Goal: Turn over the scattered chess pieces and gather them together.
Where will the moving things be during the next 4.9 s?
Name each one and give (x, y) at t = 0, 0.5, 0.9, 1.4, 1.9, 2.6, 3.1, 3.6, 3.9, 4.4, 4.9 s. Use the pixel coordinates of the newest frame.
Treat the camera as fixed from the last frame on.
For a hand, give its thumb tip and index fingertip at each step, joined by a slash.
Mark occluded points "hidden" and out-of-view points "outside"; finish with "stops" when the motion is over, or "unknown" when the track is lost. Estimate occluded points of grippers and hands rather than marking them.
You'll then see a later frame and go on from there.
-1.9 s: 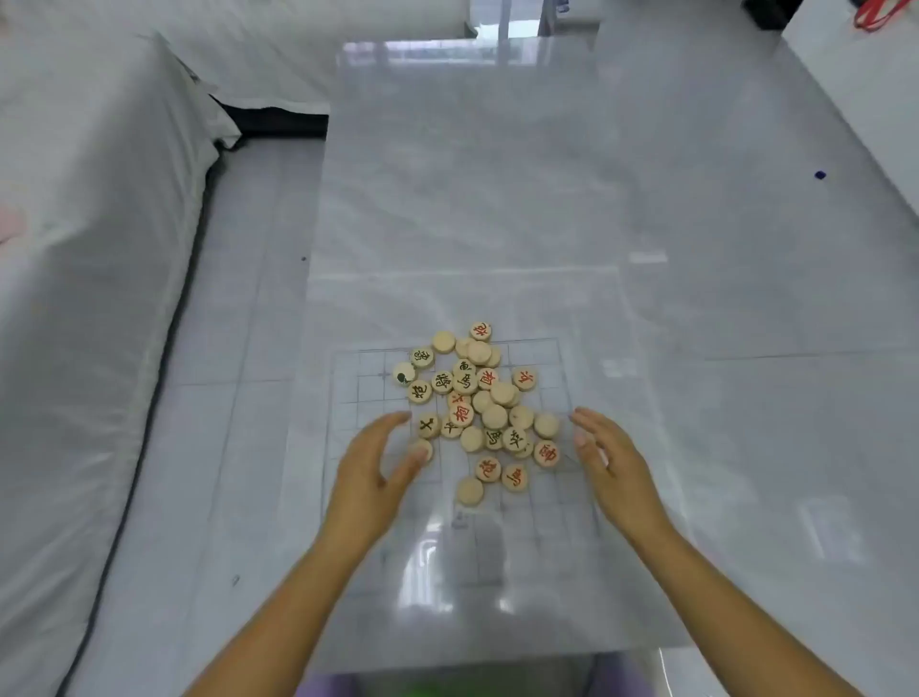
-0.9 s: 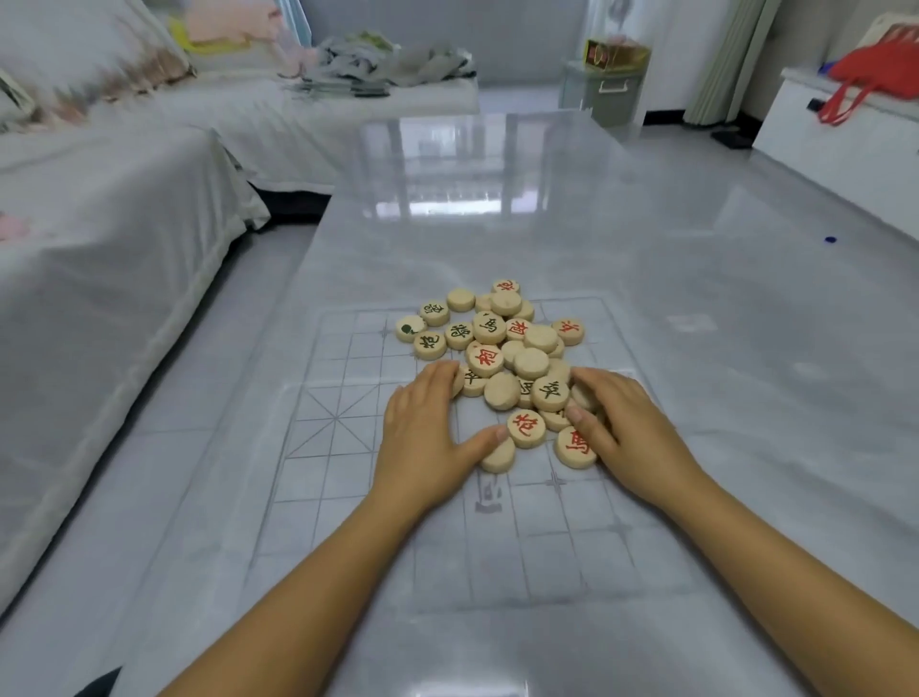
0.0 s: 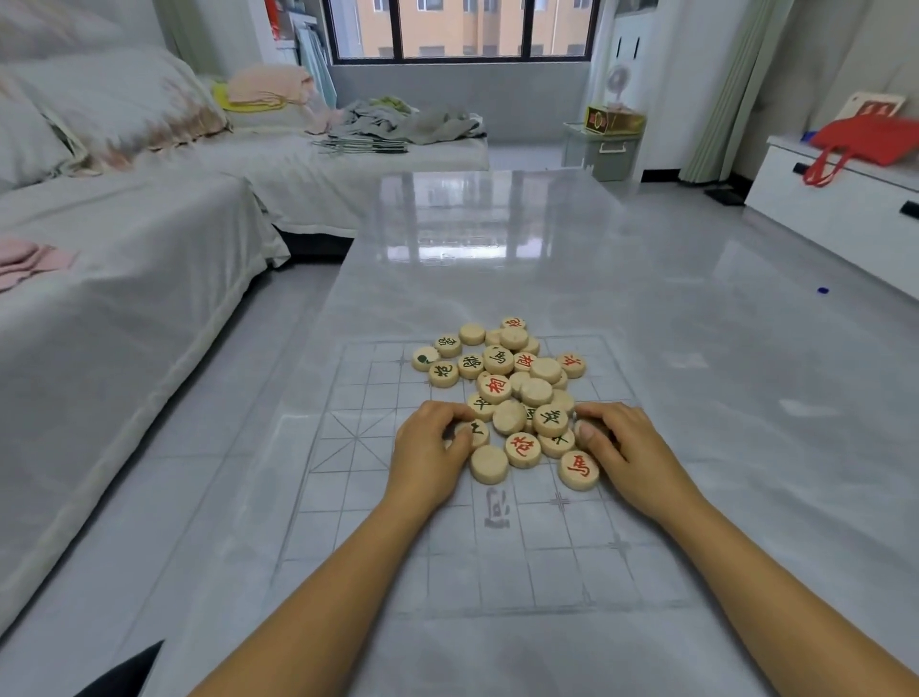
round wooden chess piece, black soldier: (551, 418) (551, 418) (551, 418) (551, 418) (551, 418) (551, 418) (576, 417) (589, 419) (580, 425) stops
round wooden chess piece, red advisor: (508, 415) (508, 415) (508, 415) (508, 415) (508, 415) (508, 415) (508, 415) (503, 412) (489, 422) (490, 417) (478, 413)
round wooden chess piece, black advisor: (475, 433) (480, 428) (470, 420) (456, 408) (440, 394) stops
round wooden chess piece, red soldier: (488, 463) (484, 460) (472, 440) (457, 436) (454, 444) (443, 452) hidden hidden hidden hidden hidden
round wooden chess piece, red soldier: hidden (590, 437) (588, 437) (602, 438) (593, 457) (577, 460) stops
left hand: (467, 424)/(475, 412) (515, 470)/(491, 402) (512, 441)/(485, 393) (473, 427)/(477, 423) (470, 428)/(466, 431) (452, 466)/(453, 419) (476, 422)/(480, 399) (504, 404)/(510, 389) (482, 430)/(490, 410) (483, 415)/(495, 392) (477, 385)/(484, 358)
right hand: (579, 422)/(569, 402) (556, 453)/(564, 397) (597, 419)/(583, 397) (579, 435)/(585, 419) (596, 415)/(590, 416) (595, 465)/(583, 437) (557, 420)/(572, 390) (587, 415)/(582, 386) (599, 413)/(583, 386) (575, 414)/(575, 390) (533, 389)/(537, 361)

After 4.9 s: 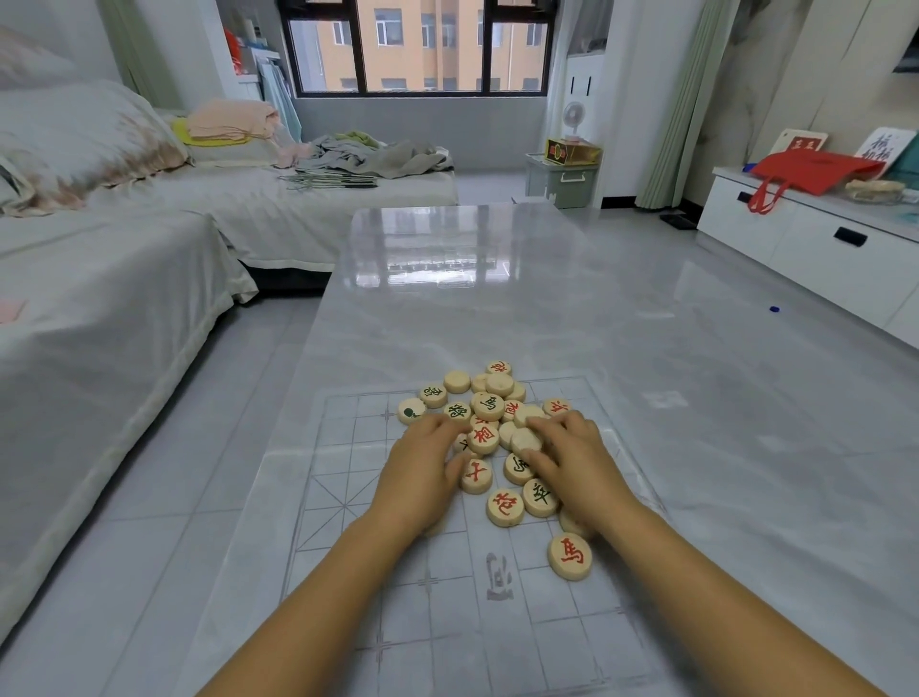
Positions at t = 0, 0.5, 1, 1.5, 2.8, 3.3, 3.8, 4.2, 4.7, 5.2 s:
round wooden chess piece, black horse: (488, 405) (488, 405) (488, 405) (488, 405) (488, 405) (488, 405) (488, 405) (488, 405) (547, 397) hidden
round wooden chess piece, black cannon: hidden hidden hidden hidden hidden (432, 424) (431, 426) (431, 426) (417, 433) (401, 441)
round wooden chess piece, red advisor: hidden (548, 452) (540, 451) (542, 447) (536, 467) stops
left hand: (468, 442)/(473, 413) (449, 429)/(457, 424) (451, 447)/(452, 425) (460, 452)/(447, 428) (444, 443)/(447, 418) (434, 445)/(441, 443) (415, 436)/(423, 432) (413, 434)/(419, 435) (448, 442)/(456, 416) (399, 426)/(405, 413)
right hand: (524, 442)/(525, 411) (595, 423)/(592, 456) (543, 441)/(551, 422) (534, 450)/(536, 442) (575, 423)/(571, 436) (509, 422)/(514, 417) (509, 424)/(512, 413) (498, 413)/(495, 392) (544, 392)/(550, 384) (492, 379)/(511, 390)

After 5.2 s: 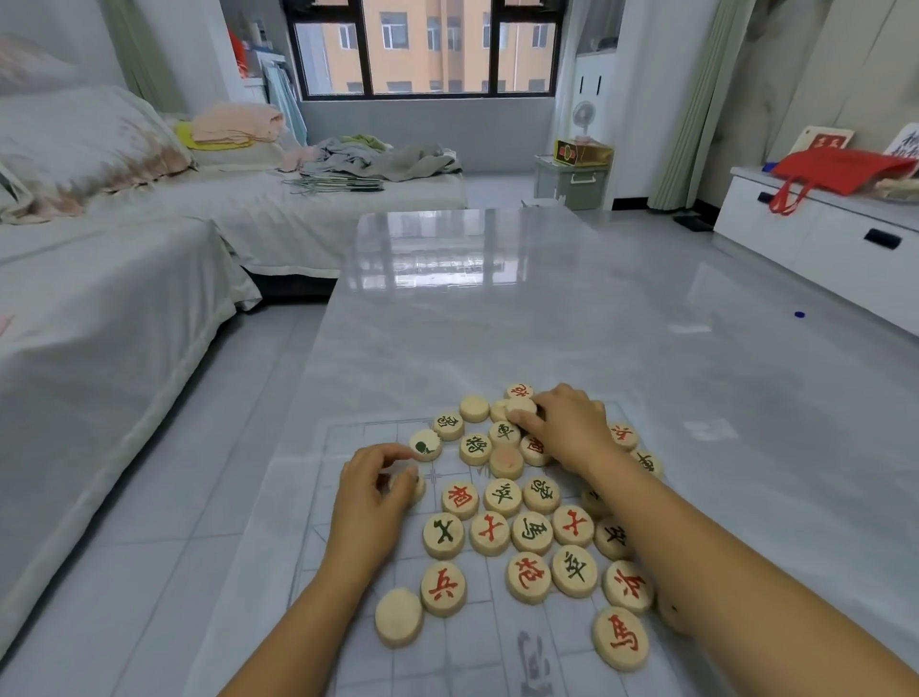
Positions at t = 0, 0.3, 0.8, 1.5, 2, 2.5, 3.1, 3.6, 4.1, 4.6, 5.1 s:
round wooden chess piece, red chariot: hidden hidden hidden (559, 392) (571, 407) stops
round wooden chess piece, black soldier: hidden (547, 399) (547, 410) (551, 425) stops
left hand: (410, 466)/(418, 453) (436, 436)/(412, 405) (434, 429)/(414, 408) (407, 420)/(418, 420) (450, 440)/(439, 445) (436, 414)/(441, 410) (483, 403)/(489, 391) (419, 416)/(415, 417) (471, 381)/(473, 374) (386, 543)/(382, 544) (422, 621)/(415, 589)
right hand: (514, 407)/(535, 419) (543, 401)/(546, 390) (551, 427)/(545, 422) (559, 395)/(559, 384) (584, 402)/(572, 380) (659, 448)/(659, 431) (653, 452)/(646, 438) (651, 464)/(647, 442) (657, 464)/(649, 435) (657, 471)/(648, 444) (676, 512)/(668, 468)

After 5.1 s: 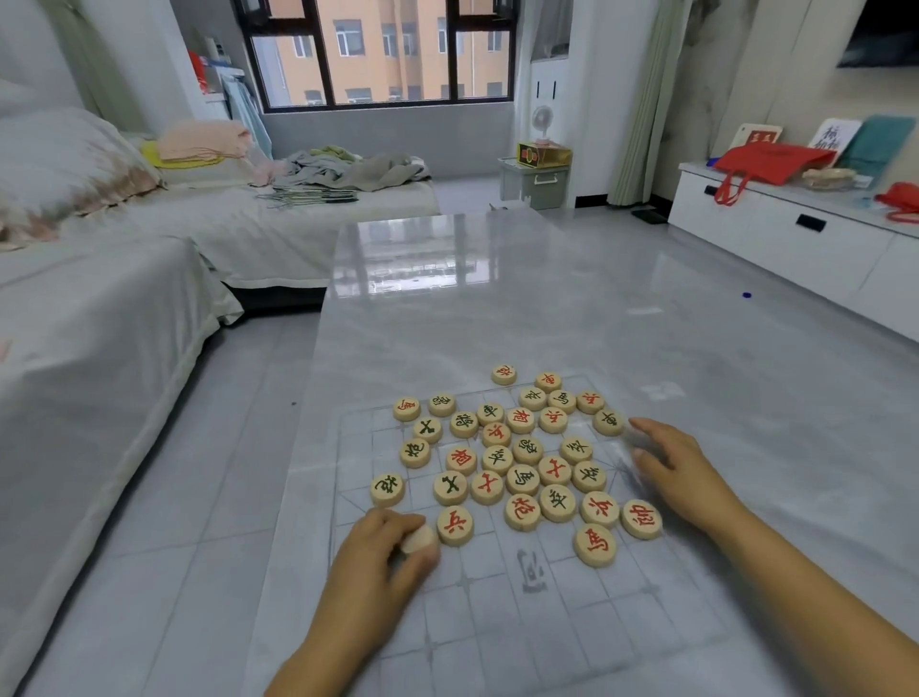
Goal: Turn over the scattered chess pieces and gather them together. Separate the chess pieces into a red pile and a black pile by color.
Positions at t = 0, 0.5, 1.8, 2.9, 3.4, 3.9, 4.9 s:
round wooden chess piece, red horse: (595, 543) (595, 543) (597, 545) (551, 602) (460, 642) hidden hidden
round wooden chess piece, red cannon: (523, 510) (523, 510) (523, 510) (514, 572) (433, 600) hidden hidden
round wooden chess piece, black soldier: (497, 458) (497, 458) (497, 458) (497, 458) (497, 458) (497, 458) (541, 500)
round wooden chess piece, black horse: (523, 479) (523, 479) (523, 479) (523, 479) (523, 479) (523, 479) (566, 532)
round wooden chess piece, black advisor: (449, 487) (449, 487) (449, 487) (444, 522) (455, 496) (455, 498) (448, 504)
round wooden chess piece, red soldier: (455, 525) (455, 525) (467, 517) (456, 569) hidden hidden hidden
round wooden chess piece, black soldier: (557, 502) (557, 502) (557, 502) (557, 502) (557, 502) (578, 514) (615, 504)
round wooden chess piece, red soldier: (600, 509) (600, 509) (596, 508) (559, 554) (466, 573) hidden hidden
round wooden chess piece, red general: (642, 519) (640, 518) hidden hidden hidden (492, 607) (478, 608)
round wooden chess piece, red chariot: (418, 540) (428, 553) (446, 547) (418, 606) (393, 622) hidden hidden
left hand: (443, 543)/(433, 526) (445, 538)/(425, 519) (483, 559)/(473, 501) (436, 541)/(449, 504) (452, 502)/(447, 463) (514, 606)/(500, 592) (497, 619)/(490, 585)
right hand: (634, 451)/(627, 419) (630, 527)/(630, 480) (623, 563)/(586, 498) (565, 635)/(543, 521) (465, 625)/(455, 539) (582, 510)/(577, 512) (467, 517)/(440, 469)

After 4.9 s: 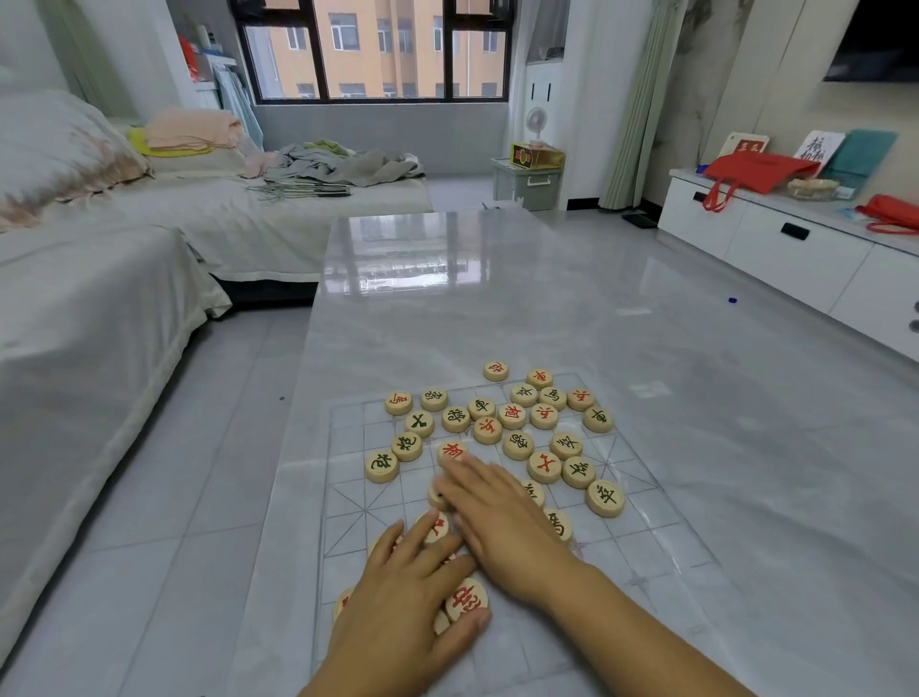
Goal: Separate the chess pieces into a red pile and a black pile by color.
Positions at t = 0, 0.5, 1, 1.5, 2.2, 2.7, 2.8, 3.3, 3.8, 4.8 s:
round wooden chess piece, red soldier: (543, 415) (543, 415) (543, 415) (543, 415) (543, 415) (549, 417) (550, 417) (514, 498) (487, 512) (487, 512)
round wooden chess piece, red elephant: (511, 415) (511, 415) (511, 415) (511, 415) (511, 415) (517, 418) (518, 419) (472, 487) hidden hidden
round wooden chess piece, black chariot: (481, 408) (481, 408) (481, 408) (481, 408) (481, 408) (481, 408) (484, 408) (463, 452) stops
round wooden chess piece, red soldier: (487, 428) (487, 428) (487, 428) (487, 428) (487, 428) (469, 456) (465, 463) (442, 500) (415, 517) hidden
round wooden chess piece, red elephant: (452, 453) (452, 453) (452, 453) (452, 453) (453, 448) hidden hidden hidden (500, 555) (500, 555)
round wooden chess piece, black soldier: (531, 493) hidden hidden hidden hidden hidden hidden hidden (645, 448) (645, 448)
round wooden chess piece, black elephant: (517, 444) (517, 444) (517, 444) (517, 444) (556, 443) (604, 444) (605, 443) (604, 443) (607, 442) (613, 441)
round wooden chess piece, black soldier: (566, 444) (566, 444) (570, 441) (574, 438) (615, 431) (631, 421) stops
round wooden chess piece, black soldier: (579, 471) (598, 458) hidden hidden hidden (663, 433) stops
round wooden chess piece, red advisor: (544, 466) (544, 466) (529, 492) (512, 521) hidden hidden hidden hidden hidden hidden
round wooden chess piece, black horse: (556, 525) hidden hidden hidden hidden hidden hidden hidden (686, 524) (686, 524)
round wooden chess piece, black advisor: (439, 496) (562, 510) hidden hidden hidden hidden hidden hidden (632, 469) (632, 469)
left hand: (487, 609)/(480, 576) (490, 601)/(478, 577) (566, 488)/(561, 436) (536, 562)/(519, 496) (491, 495)/(468, 435) (571, 452)/(558, 404) (569, 461)/(556, 413) (533, 578)/(530, 487) (500, 587)/(498, 528) (486, 550)/(494, 539)
right hand: (458, 509)/(432, 462) (560, 529)/(553, 503) (584, 477)/(566, 421) (589, 465)/(575, 420) (558, 459)/(551, 423) (605, 455)/(600, 422) (604, 455)/(599, 422) (596, 459)/(600, 423) (542, 465)/(528, 424) (384, 402)/(383, 394)

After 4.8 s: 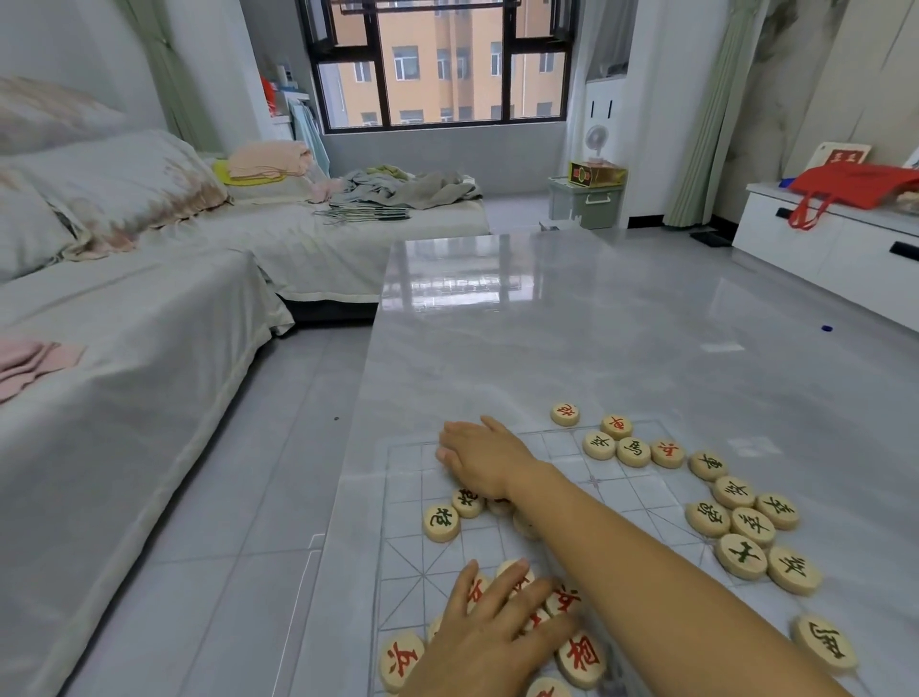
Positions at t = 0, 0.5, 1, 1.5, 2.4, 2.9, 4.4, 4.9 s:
round wooden chess piece, red cannon: (566, 414) (566, 414) (566, 414) (566, 414) (566, 414) (566, 414) (603, 439) (614, 573)
round wooden chess piece, black horse: (633, 451) (633, 451) (633, 451) (550, 474) stops
round wooden chess piece, red horse: (460, 448) (460, 448) (460, 448) (460, 448) (611, 588) (600, 611) stops
left hand: (563, 647)/(569, 627) (577, 693)/(566, 635) (582, 693)/(575, 617) outside/(593, 626) (583, 691)/(572, 609) (552, 634)/(545, 550) (383, 516)/(416, 541) (400, 530)/(425, 554)
right hand: (443, 447)/(441, 436) (575, 521)/(565, 482) (665, 494)/(652, 464) (553, 488)/(543, 456) (624, 619)/(589, 576) (642, 439)/(633, 405) (603, 447)/(597, 429) (651, 666)/(608, 542)

